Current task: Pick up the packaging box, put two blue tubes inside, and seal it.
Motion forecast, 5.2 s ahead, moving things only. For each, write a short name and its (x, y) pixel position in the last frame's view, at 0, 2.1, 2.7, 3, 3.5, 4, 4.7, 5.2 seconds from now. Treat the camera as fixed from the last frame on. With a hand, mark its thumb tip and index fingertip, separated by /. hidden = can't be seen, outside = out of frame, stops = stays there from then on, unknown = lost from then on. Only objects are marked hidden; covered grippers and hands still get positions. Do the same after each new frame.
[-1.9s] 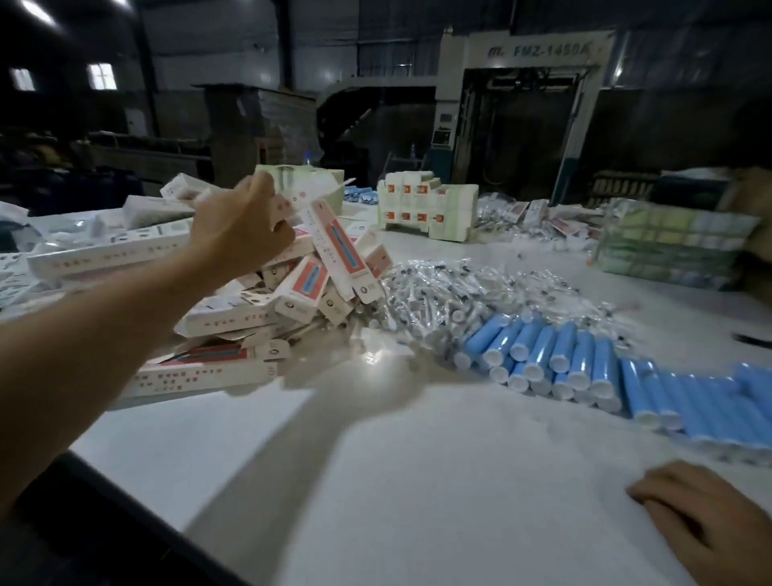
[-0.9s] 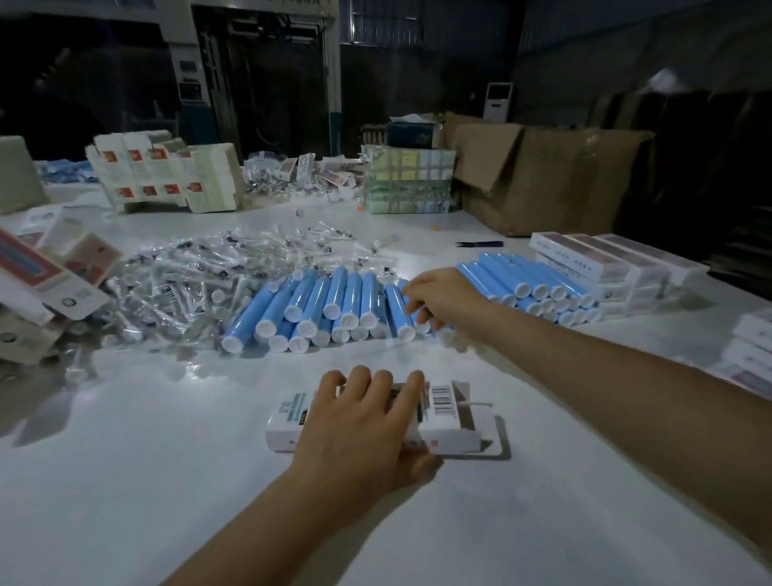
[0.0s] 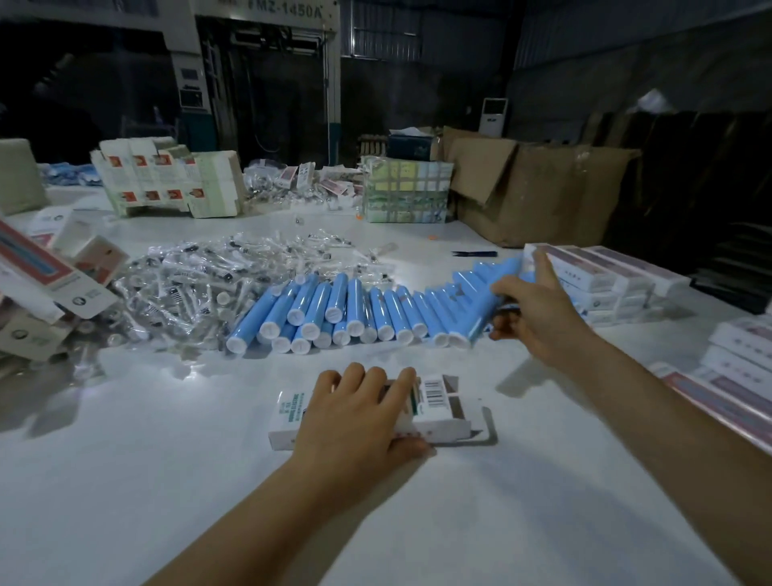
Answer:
white and red toothbrush box: (368, 414) hidden (350, 403) (361, 405) (341, 399) (344, 401) (351, 401) (365, 405)

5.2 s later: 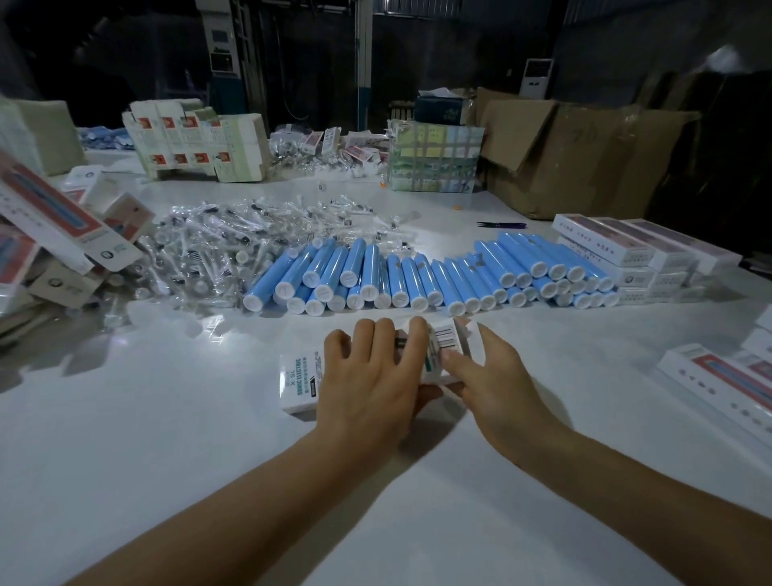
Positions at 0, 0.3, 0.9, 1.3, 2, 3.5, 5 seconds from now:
white and red toothbrush box: (374, 366) (370, 371) (375, 371) (377, 371) (366, 370) (363, 353) outside
left hand: (429, 387)/(400, 328) (424, 387)/(401, 329) (426, 392)/(401, 329) (427, 395)/(406, 331) (426, 375)/(395, 323) (309, 291)/(350, 308) (393, 363)/(410, 367)
right hand: (438, 348)/(436, 317) (432, 350)/(438, 306) (455, 337)/(440, 316) (461, 331)/(441, 312) (433, 349)/(432, 314) (371, 408)/(376, 325) (749, 297)/(716, 284)

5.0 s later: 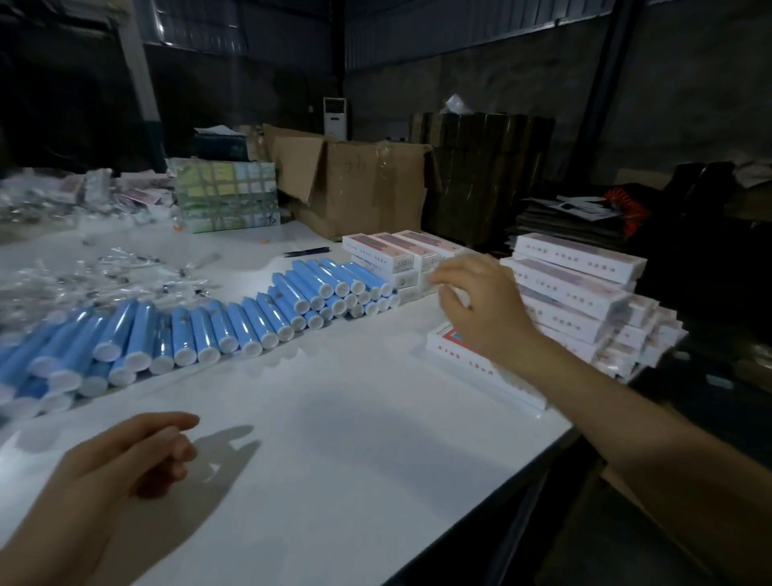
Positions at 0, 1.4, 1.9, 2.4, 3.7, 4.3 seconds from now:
white and red toothbrush box: hidden hidden hidden (118, 514) (130, 437) (88, 464)

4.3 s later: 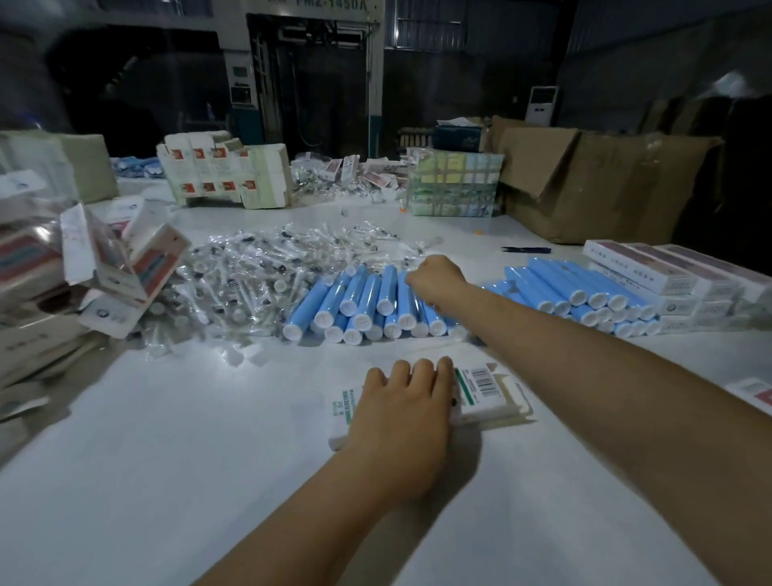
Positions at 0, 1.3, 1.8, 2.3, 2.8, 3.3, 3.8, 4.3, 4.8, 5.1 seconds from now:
white and red toothbrush box: (422, 405) (418, 398) (425, 404) (429, 402) (432, 401) (425, 390) (424, 384) (410, 375) (420, 387) (423, 391)
wrapped toothbrush head: hidden hidden hidden (266, 274) (379, 251) (531, 350) hidden hidden hidden hidden
left hand: (451, 412)/(453, 342) (460, 398)/(448, 330) (448, 412)/(448, 339) unknown
right hand: (415, 284)/(418, 286) (545, 339)/(528, 365) (429, 274)/(426, 297) (291, 281)/(278, 288) (401, 231)/(395, 221) (560, 339)/(571, 342) (535, 327)/(516, 337) (520, 341)/(507, 350) (498, 360)/(509, 324) (499, 360)/(498, 367)

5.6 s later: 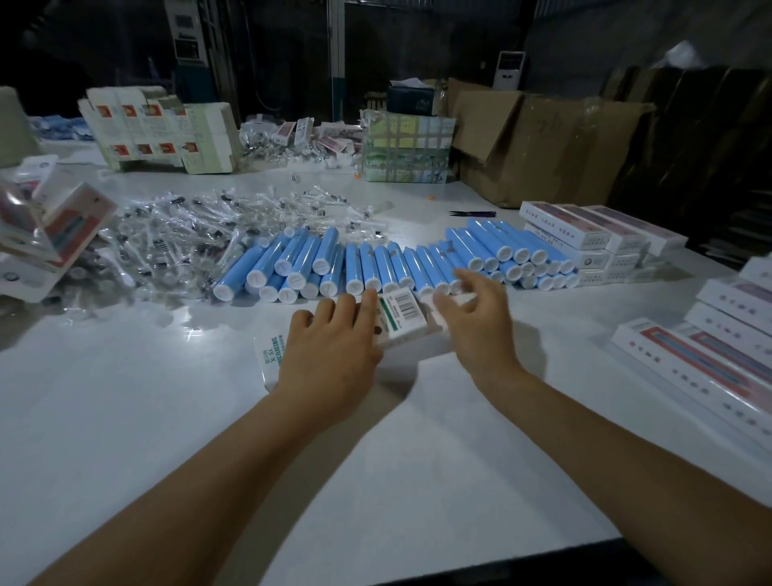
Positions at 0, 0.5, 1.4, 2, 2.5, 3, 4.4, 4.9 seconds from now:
white and red toothbrush box: (347, 341) (359, 334) (361, 331) (356, 328) (352, 332) (347, 336) (534, 234) outside
left hand: (380, 335)/(368, 273) (401, 336)/(384, 272) (387, 356)/(374, 289) (389, 342)/(375, 276) (391, 336)/(374, 269) (394, 337)/(381, 269) unknown
right hand: (438, 291)/(447, 271) (419, 307)/(416, 289) (440, 288)/(422, 277) (428, 294)/(419, 273) (417, 305)/(414, 280) (417, 299)/(411, 278) (539, 265)/(516, 223) outside

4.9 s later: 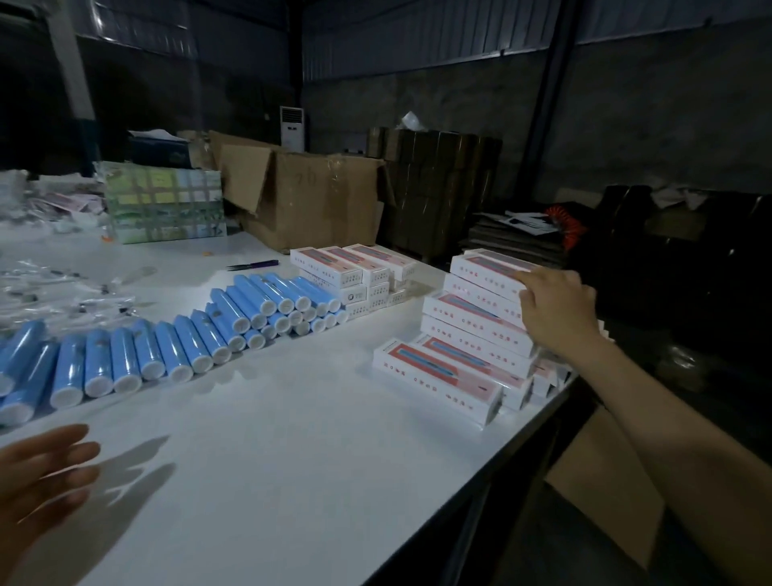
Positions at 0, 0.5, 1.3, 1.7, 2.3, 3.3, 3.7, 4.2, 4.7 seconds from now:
white and red toothbrush box: (504, 277) (492, 287) hidden hidden hidden hidden hidden hidden hidden
blue tube: hidden hidden hidden hidden hidden outside outside outside (46, 339)
right hand: (525, 290)/(519, 272) (312, 292)/(298, 293) (105, 475)/(87, 491) (81, 484)/(69, 503) (42, 474)/(28, 499) (141, 410)/(110, 410) (171, 377)/(147, 383) (10, 336)/(17, 337) (38, 327)/(77, 259)

